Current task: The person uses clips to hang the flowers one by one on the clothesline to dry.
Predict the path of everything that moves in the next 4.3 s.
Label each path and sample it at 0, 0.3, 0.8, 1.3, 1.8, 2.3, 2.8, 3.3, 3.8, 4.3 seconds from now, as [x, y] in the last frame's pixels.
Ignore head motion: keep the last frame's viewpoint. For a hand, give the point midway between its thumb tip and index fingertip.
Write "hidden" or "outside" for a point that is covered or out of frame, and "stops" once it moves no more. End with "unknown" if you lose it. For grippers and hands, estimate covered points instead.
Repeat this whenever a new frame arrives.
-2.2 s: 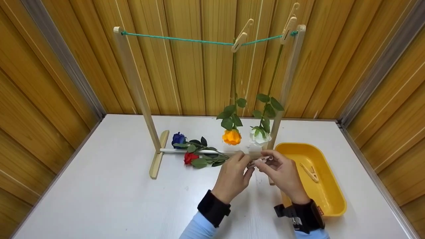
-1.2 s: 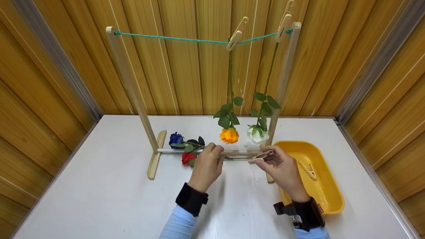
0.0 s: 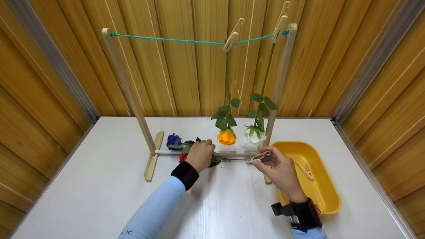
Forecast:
blue artificial rose: [187, 145] [186, 145] [183, 145] [180, 145] [180, 140] [180, 141] [184, 153] [226, 162] [228, 169] [228, 173]
left hand: [214, 154] [213, 154] [207, 151] [206, 149] [205, 145] [208, 147] [216, 151] [231, 153] [226, 156] [220, 163]

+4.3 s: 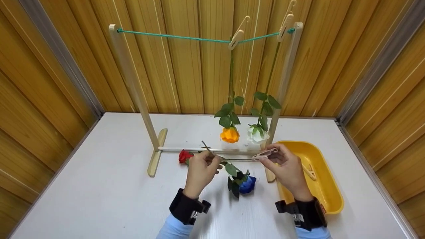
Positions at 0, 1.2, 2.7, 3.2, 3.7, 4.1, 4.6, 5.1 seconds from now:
pale pink clothespin: [264, 153] [265, 154] [265, 154] [266, 154] [266, 154] [266, 154] [263, 154] [260, 144]
left hand: [222, 161] [212, 179] [210, 183] [211, 179] [210, 166] [209, 160] [213, 155] [218, 154]
right hand: [266, 157] [267, 157] [266, 157] [267, 157] [267, 157] [267, 157] [265, 156] [264, 145]

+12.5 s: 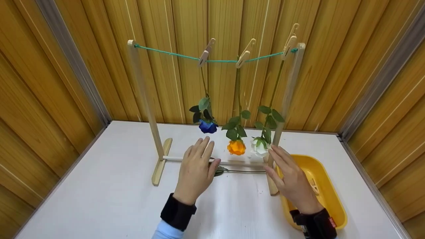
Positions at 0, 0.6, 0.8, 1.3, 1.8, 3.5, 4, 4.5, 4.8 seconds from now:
beige clothespin: [315, 187] hidden hidden hidden hidden hidden [301, 176] [270, 166] [258, 168]
left hand: [220, 153] [226, 165] [228, 167] [236, 171] [249, 177] [271, 183] [261, 180] [252, 177] [246, 177]
right hand: [271, 161] [282, 168] [287, 169] [294, 173] [301, 171] [306, 178] [299, 171] [275, 166] [262, 167]

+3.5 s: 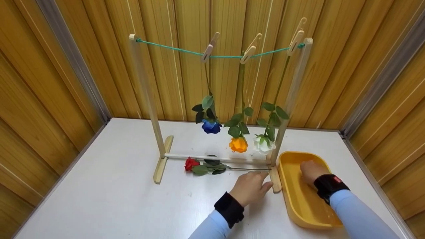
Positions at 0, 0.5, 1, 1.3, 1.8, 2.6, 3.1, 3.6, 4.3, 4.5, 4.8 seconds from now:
beige clothespin: hidden [306, 173] [275, 163] [263, 166] [253, 172] [253, 174] [254, 174] [259, 172] [271, 167] stops
left hand: [274, 181] [264, 177] [256, 175] [250, 175] [252, 179] [252, 184] [253, 183] [248, 181] [240, 179] [238, 178] [237, 174]
right hand: [309, 176] [302, 169] [279, 164] [266, 165] [255, 173] [256, 176] [256, 173] [260, 171] [273, 167] stops

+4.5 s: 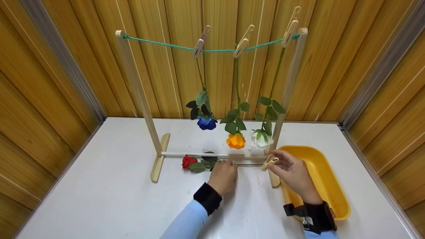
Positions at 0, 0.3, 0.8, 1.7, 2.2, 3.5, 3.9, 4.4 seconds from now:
red artificial rose: [209, 164] [208, 165] [207, 169] [234, 158] [231, 166] [232, 177] stops
beige clothespin: [269, 163] [269, 163] [270, 162] [287, 155] [284, 155] [278, 157] stops
left hand: [236, 174] [235, 170] [233, 172] [239, 160] [227, 156] [216, 175] [218, 181] [213, 178]
right hand: [272, 162] [273, 162] [273, 162] [292, 154] [288, 154] [282, 155] stops

